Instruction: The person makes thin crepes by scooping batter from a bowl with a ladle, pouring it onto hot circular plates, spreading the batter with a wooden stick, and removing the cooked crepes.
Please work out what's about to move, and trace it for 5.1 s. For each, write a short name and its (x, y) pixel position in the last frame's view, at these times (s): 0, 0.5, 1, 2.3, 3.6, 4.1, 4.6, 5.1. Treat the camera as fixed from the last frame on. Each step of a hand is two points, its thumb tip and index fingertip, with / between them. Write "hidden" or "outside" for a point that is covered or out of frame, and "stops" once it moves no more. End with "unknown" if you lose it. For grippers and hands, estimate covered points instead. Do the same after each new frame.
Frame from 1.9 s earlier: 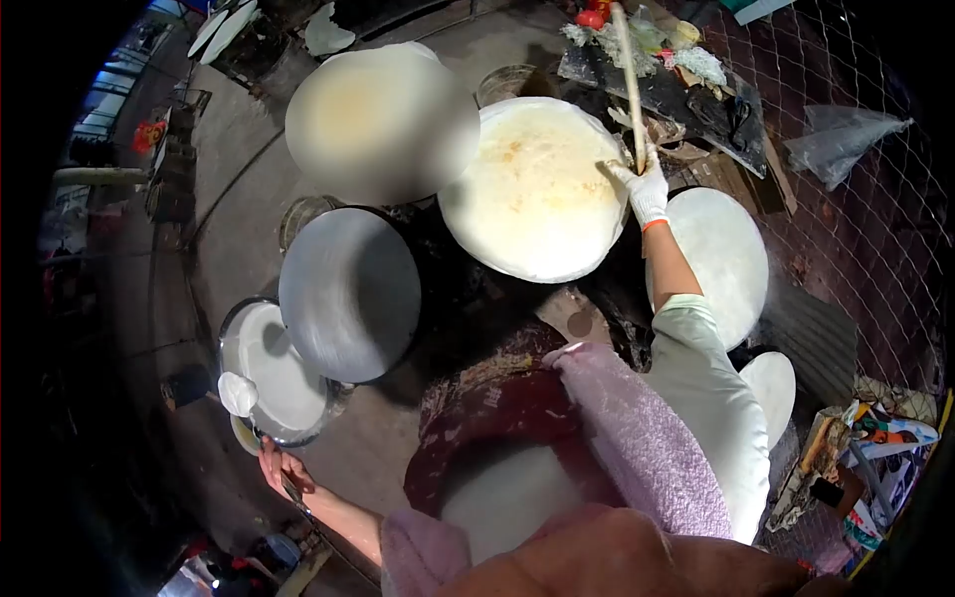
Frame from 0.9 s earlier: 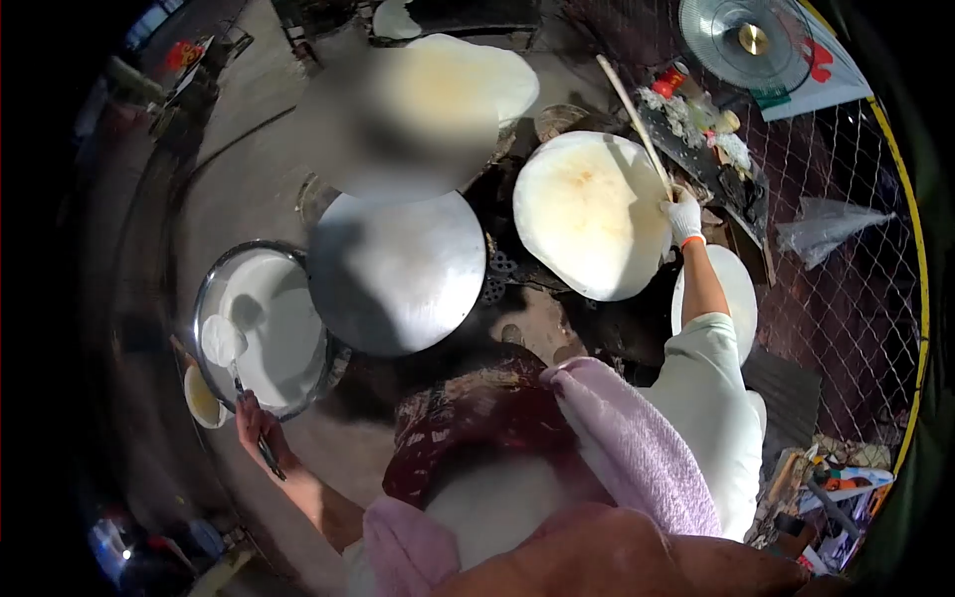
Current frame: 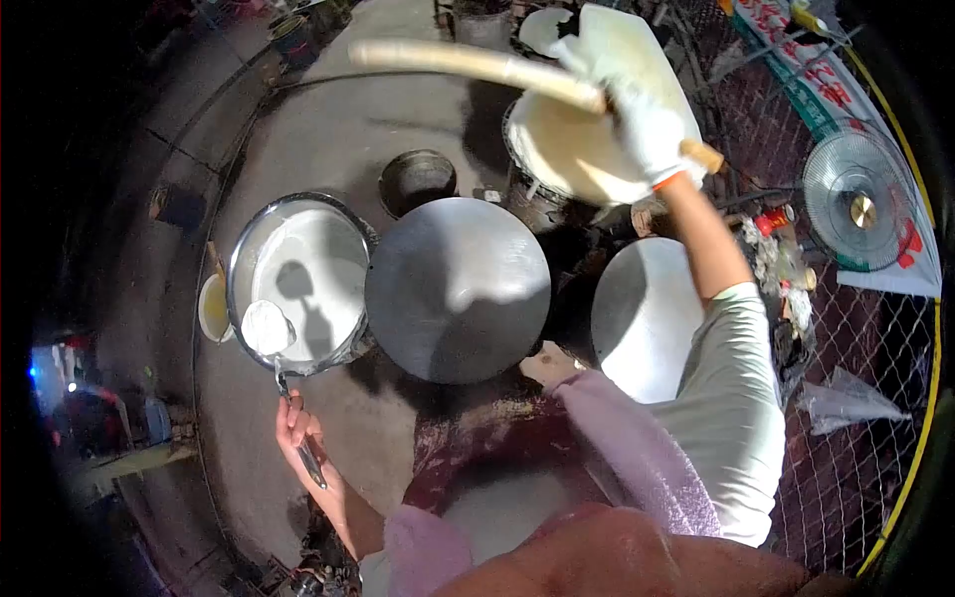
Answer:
metal ladle: (279, 373) (273, 370) (310, 329) (190, 381) (180, 256) (460, 286) (373, 243) (339, 277)
wooden spreading stick: (537, 81) (515, 159) (412, 265) (341, 437) (443, 352) (539, 324) (507, 310) (462, 282)
thin cooked crepe: (634, 82) (588, 143) stops
left hand: (279, 403)/(291, 392) (270, 405)/(285, 393) (298, 355)/(297, 352) (188, 396)/(198, 409) (185, 274)/(198, 287) (456, 304)/(462, 317) (375, 293)/(370, 271) (332, 333)/(333, 333)
right hand: (626, 109)/(609, 82) (569, 172)/(563, 159) (450, 356)/(464, 331) (367, 487)/(371, 464) (442, 438)/(462, 420) (528, 404)/(555, 387) (491, 370)/(504, 360) (459, 351)/(471, 346)

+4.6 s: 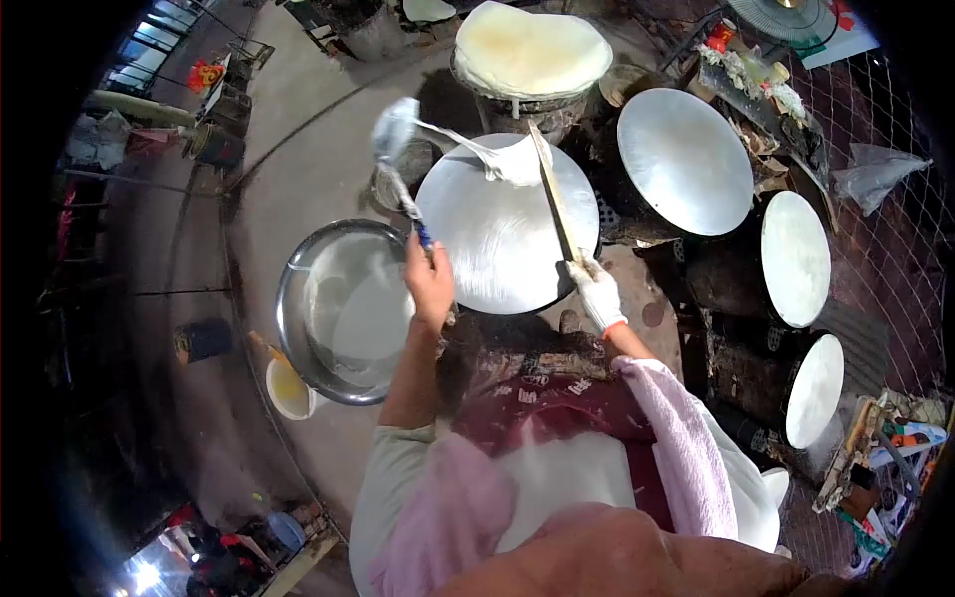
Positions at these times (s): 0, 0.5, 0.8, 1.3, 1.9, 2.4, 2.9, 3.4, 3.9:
metal ladle: (409, 201) (395, 246) (363, 273) (388, 327) (409, 345) (411, 322) (458, 328) (348, 365) (346, 406)
wooden spreading stick: (557, 206) (505, 202) (509, 205) (503, 207) (493, 195) (511, 228) (522, 256) (446, 290) (480, 292)
left hand: (435, 244)/(420, 228) (415, 300)/(416, 300) (391, 309)/(394, 310) (418, 347)/(421, 353) (443, 358)/(451, 366) (430, 332)/(427, 339) (468, 377)/(461, 376) (375, 393)/(376, 393) (373, 426)/(376, 429)
right hand: (574, 265)/(579, 254) (538, 261)/(544, 254) (547, 255)/(545, 250) (573, 232)/(566, 224) (570, 208)/(558, 203) (579, 212)/(569, 211) (600, 245)/(586, 240) (459, 326)/(461, 329) (514, 338)/(527, 333)

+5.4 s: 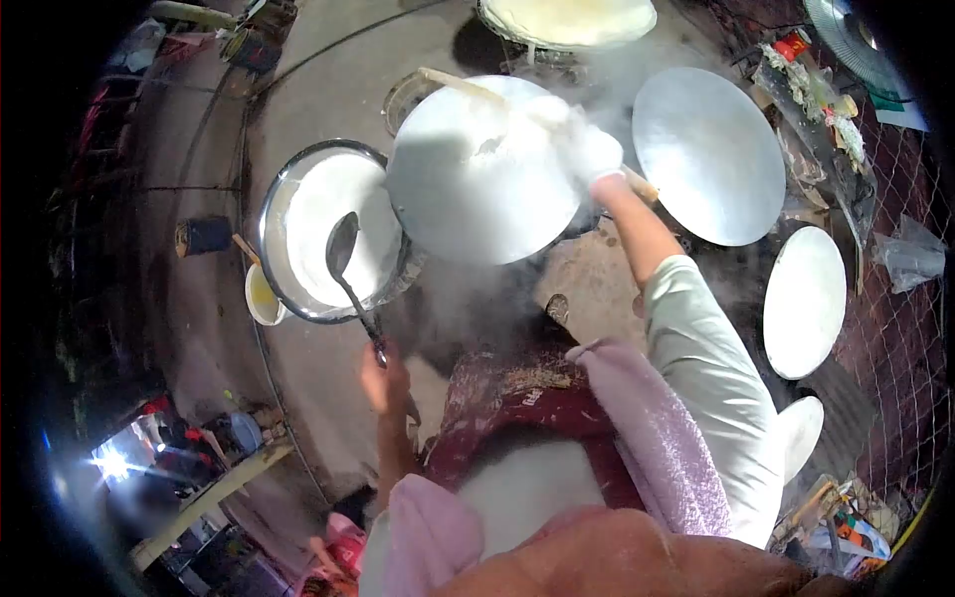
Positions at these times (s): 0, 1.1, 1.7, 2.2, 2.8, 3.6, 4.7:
metal ladle: (358, 303) (467, 170) (406, 206) (710, 118) (726, 85) (629, 128) (615, 176)
wooden spreading stick: (534, 122) (545, 231) (537, 205) (756, 204) (772, 182) (761, 161) (723, 165)
left hand: (387, 343)/(386, 346) (478, 190)/(475, 197) (399, 228)/(405, 236) (689, 130)/(706, 156) (724, 136)/(714, 119) (636, 178)/(624, 180) (631, 218)/(621, 226)
right hand: (560, 142)/(573, 127) (556, 296)/(561, 277) (546, 267)/(551, 252) (743, 284)/(748, 270) (769, 238)/(767, 237) (775, 213)/(771, 209) (777, 217)/(766, 207)

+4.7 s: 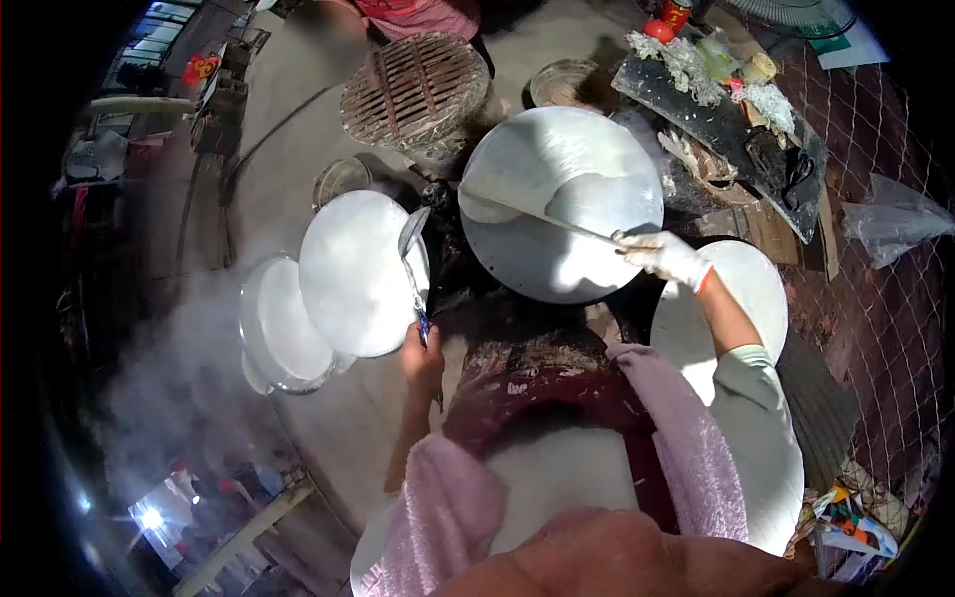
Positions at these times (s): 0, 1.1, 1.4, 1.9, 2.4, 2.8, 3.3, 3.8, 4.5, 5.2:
metal ladle: (415, 291) (501, 309) (364, 290) (372, 320) (421, 336) (431, 328) (422, 332) (454, 326) (530, 243) (406, 232)
wooden spreading stick: (555, 222) (597, 278) (473, 248) (543, 286) (619, 267) (620, 233) (589, 201) (633, 297) (558, 309) (491, 323)
left hand: (431, 325)/(429, 330) (476, 352)/(470, 342) (379, 334)/(377, 331) (384, 356)/(385, 356) (438, 373)/(442, 377) (448, 369)/(450, 373) (440, 372)/(442, 376) (471, 364)/(472, 373) (530, 262)/(528, 267) (385, 273)/(399, 282)
right hand: (631, 262)/(622, 250) (600, 340)/(593, 337) (476, 298)/(483, 293) (545, 327)/(559, 329) (625, 303)/(633, 310) (634, 289)/(658, 270) (618, 282)/(630, 258) (633, 332)/(627, 327) (549, 348)/(555, 335) (503, 363)/(518, 347)

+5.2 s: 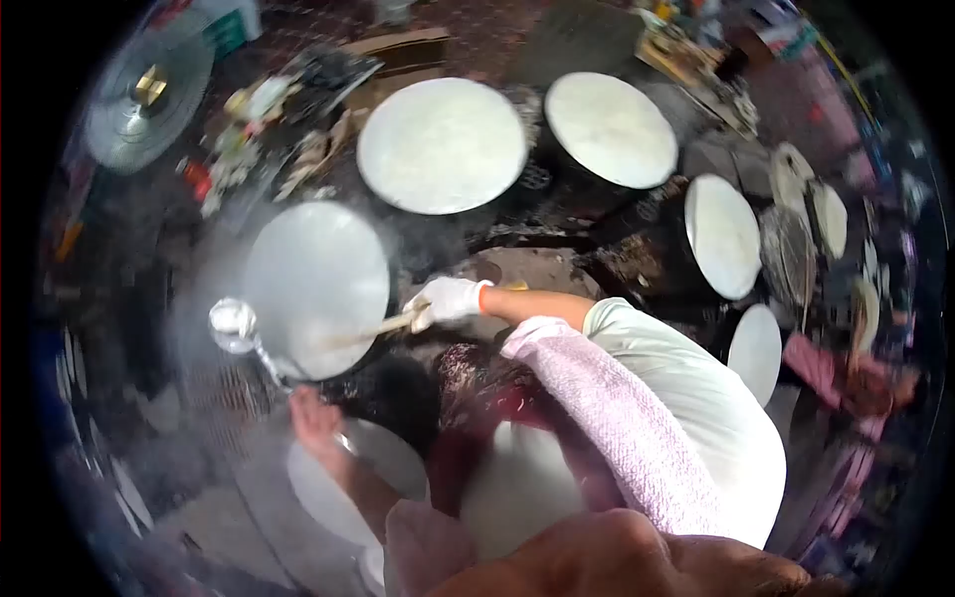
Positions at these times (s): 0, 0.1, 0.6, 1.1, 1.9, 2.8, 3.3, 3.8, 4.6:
metal ladle: (272, 367) (301, 330) (584, 166) (703, 142) (754, 176) (613, 463) (457, 557) (472, 542) outside
wooden spreading stick: (380, 327) (419, 260) (697, 183) (739, 171) (871, 277) (767, 243) (518, 455) (515, 507) (579, 553)
thin cooked crepe: (724, 234) (724, 234) (724, 234) (738, 220) (819, 220) (802, 248) stops
left hand: (304, 400)/(313, 390) (294, 378)/(309, 367) (561, 195)/(594, 198) (694, 150)/(708, 159) (748, 182)/(758, 193) (614, 490)/(630, 475) (474, 568)/(474, 566) (480, 542)/(491, 542) outside
right hand: (418, 321)/(414, 308) (451, 308)/(446, 293) (701, 227)/(712, 221) (749, 207)/(752, 199) (851, 264)/(853, 269) (745, 296)/(749, 282) (585, 466)/(570, 455) (574, 504)/(560, 486) (627, 534)/(612, 529)

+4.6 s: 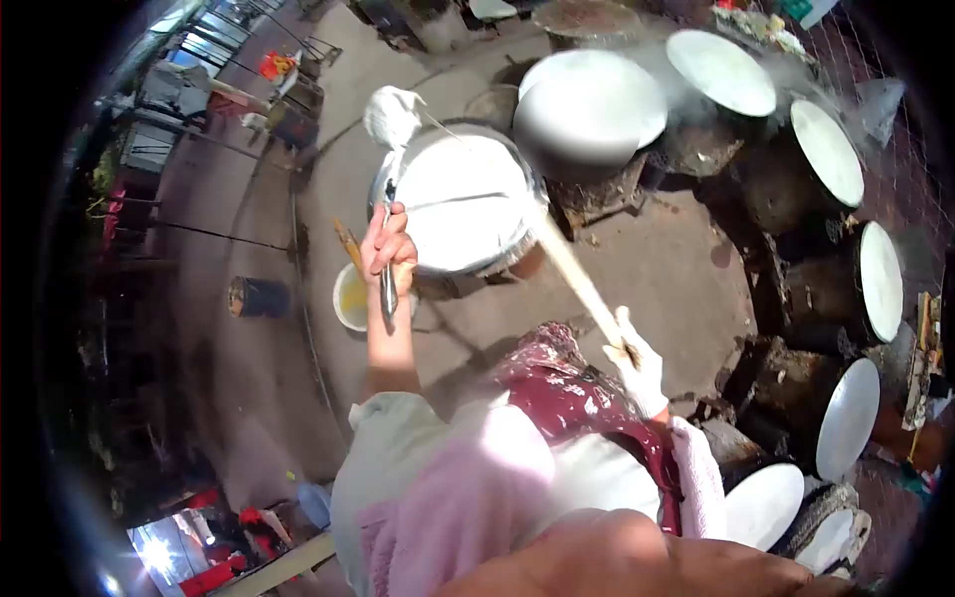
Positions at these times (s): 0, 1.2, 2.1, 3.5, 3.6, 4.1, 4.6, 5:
metal ladle: (391, 179) (849, 415) (889, 425) (915, 356) (909, 366) (905, 364) (894, 341) (889, 336)
wooden spreading stick: (579, 281) (755, 498) (849, 472) (856, 467) (869, 443) (864, 439) (868, 454) (868, 449)
left hand: (380, 209)/(395, 207) (842, 406)/(830, 418) (882, 421)/(883, 416) (906, 368)/(902, 365) (903, 372)/(900, 369) (899, 366)/(897, 361) (886, 345)/(882, 339) (882, 341)/(879, 333)
right hand: (612, 348)/(622, 319) (705, 509)/(708, 512) (839, 458)/(833, 459) (839, 474)/(836, 472) (844, 462)/(841, 459) (840, 473)/(839, 469) (848, 482)/(845, 477) (847, 480)/(846, 475)

